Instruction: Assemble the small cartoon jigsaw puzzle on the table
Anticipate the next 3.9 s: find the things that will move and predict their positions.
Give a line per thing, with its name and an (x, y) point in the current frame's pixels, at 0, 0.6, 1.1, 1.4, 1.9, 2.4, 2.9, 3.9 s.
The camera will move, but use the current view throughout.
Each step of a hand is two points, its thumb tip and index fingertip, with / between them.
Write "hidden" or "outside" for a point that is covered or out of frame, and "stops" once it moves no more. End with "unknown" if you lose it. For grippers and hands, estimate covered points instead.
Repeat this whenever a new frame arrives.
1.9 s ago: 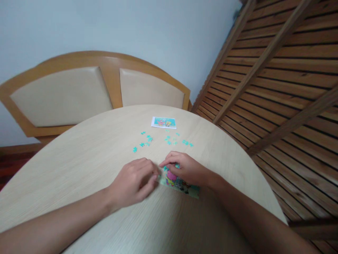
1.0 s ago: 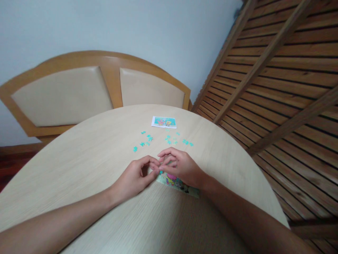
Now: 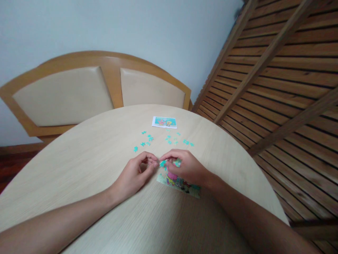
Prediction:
partly assembled cartoon jigsaw puzzle: (177, 181) (173, 175) (156, 168) (158, 168) (158, 167) (158, 167) (158, 167) (166, 170)
turquoise knobbed puzzle piece: (163, 164) (174, 149) (179, 158) (175, 161) (173, 161) (173, 161) (172, 161) (188, 172)
left hand: (158, 163)/(158, 163) (165, 204)/(170, 188) (160, 189)/(154, 185) (159, 191)/(159, 185) (159, 191)/(159, 184) (158, 191)/(156, 183) (158, 191)/(156, 183) (159, 194)/(166, 182)
right hand: (168, 164)/(159, 162) (176, 151)/(170, 148) (176, 155)/(176, 156) (173, 158)/(174, 158) (172, 158)/(173, 159) (172, 158)/(173, 160) (173, 157)/(174, 162) (188, 148)/(184, 140)

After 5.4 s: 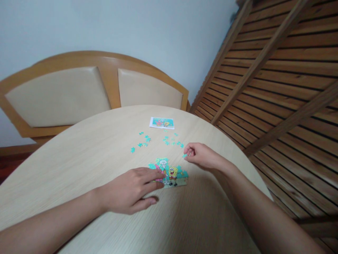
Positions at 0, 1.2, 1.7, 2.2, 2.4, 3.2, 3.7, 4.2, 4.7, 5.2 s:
small turquoise puzzle piece: (185, 155) (170, 163) stops
pale turquoise puzzle piece: (173, 143) (173, 143) (173, 143) (173, 143) (173, 143) (173, 143) (175, 148) (177, 153) (177, 155) (176, 157)
right hand: (186, 158)/(184, 155) (172, 162)/(168, 163) (171, 162)/(168, 163) (172, 165)/(169, 165) (174, 158)/(171, 159) (178, 149)/(174, 140) (178, 151)/(173, 150) (179, 151)/(179, 155) (180, 157)/(174, 153) (180, 160)/(177, 156)

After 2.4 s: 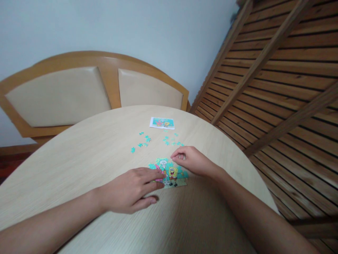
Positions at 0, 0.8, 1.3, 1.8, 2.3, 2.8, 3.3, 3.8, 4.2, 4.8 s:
pale turquoise puzzle piece: (174, 144) (174, 144) (176, 148) (177, 153) (177, 155) (177, 157) (173, 156) (170, 158) stops
right hand: (174, 158)/(171, 160) (178, 149)/(175, 140) (179, 151)/(173, 150) (180, 151)/(179, 155) (180, 157)/(175, 153) (180, 160)/(177, 156) (176, 157)/(173, 156) (173, 159)/(170, 158) stops

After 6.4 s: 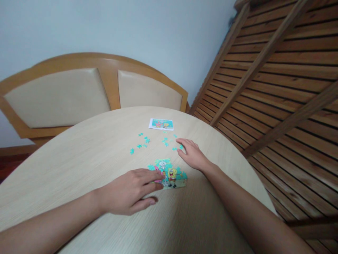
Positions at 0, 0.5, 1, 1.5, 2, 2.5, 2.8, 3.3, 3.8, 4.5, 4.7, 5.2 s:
partly assembled cartoon jigsaw puzzle: (166, 176) (166, 176) (166, 176) (166, 176) (166, 176) (166, 176) (166, 176) (166, 176) (166, 176) (166, 176) (168, 176) (172, 178)
turquoise knobbed puzzle piece: (140, 135) (140, 135) (140, 135) (140, 135) (140, 135) (140, 142) (142, 147) (146, 157) (155, 160) (173, 156) (171, 157) (164, 164)
narrow turquoise puzzle piece: (145, 145) (145, 145) (145, 145) (145, 145) (145, 145) (145, 145) (150, 151) stops
left hand: (156, 202)/(166, 189) (157, 202)/(166, 189) (156, 204)/(166, 189) (149, 165)/(156, 158) (144, 151)/(143, 139) (143, 151)/(142, 145) (146, 156)/(148, 152) (145, 156)/(148, 153) (153, 161)/(151, 154) (158, 205)/(167, 194) (158, 212)/(168, 193) (159, 181)/(160, 179)
right hand: (178, 149)/(175, 141) (176, 150)/(174, 143) (176, 149)/(175, 144) (175, 149)/(174, 143) (175, 149)/(174, 143) (175, 149)/(173, 143) (175, 150)/(174, 143) (176, 150)/(174, 143) (161, 159)/(159, 157) (173, 155)/(169, 154) (172, 157)/(169, 156) (167, 162)/(162, 162)

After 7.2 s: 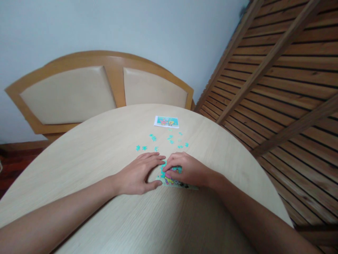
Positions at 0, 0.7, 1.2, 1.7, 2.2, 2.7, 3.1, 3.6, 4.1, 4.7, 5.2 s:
narrow turquoise puzzle piece: (156, 149) (154, 154) (153, 157) stops
left hand: (159, 183)/(168, 165) (154, 160)/(158, 152) (153, 158)/(155, 157) (153, 160)/(157, 156) (154, 160)/(157, 157) (149, 154)/(152, 151) (144, 150)/(148, 147) (143, 148)/(146, 144) (142, 146)/(144, 143) (146, 148)/(147, 149) (146, 152)/(149, 153)
right hand: (167, 173)/(164, 174) (170, 167)/(168, 167) (170, 174)/(166, 172) (170, 157)/(168, 147) (173, 146)/(171, 140) (154, 139)/(155, 136) (160, 135)/(160, 136) (161, 139)/(160, 138) (172, 141)/(170, 135) (175, 181)/(168, 156) (172, 179)/(167, 156)

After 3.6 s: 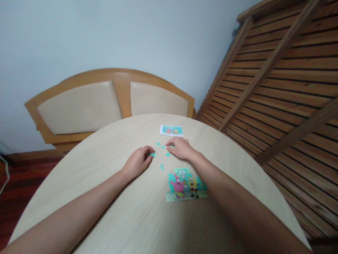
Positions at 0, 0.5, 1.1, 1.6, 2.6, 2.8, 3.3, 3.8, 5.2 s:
partly assembled cartoon jigsaw puzzle: (186, 186) (186, 186) (186, 186) (183, 182) (182, 182) (182, 182) (182, 182) (182, 182) (180, 179)
narrow turquoise puzzle piece: (162, 167) (162, 167) (162, 167) (162, 167) (166, 176) (166, 179) (166, 181) (166, 181) hidden
left hand: (151, 156)/(154, 153) (150, 155)/(151, 151) (154, 156)/(154, 157) (154, 160)/(156, 161) (167, 174)/(168, 176) (167, 177)/(168, 179) (168, 181)/(169, 182) (168, 182)/(169, 183) (172, 194)/(177, 190)
right hand: (167, 148)/(166, 146) (178, 149)/(176, 143) (183, 188)/(175, 164) (181, 186)/(174, 164) (179, 190)/(171, 172) (179, 190)/(170, 173) (179, 189)/(171, 173) (179, 190)/(170, 173) (192, 159)/(191, 159)

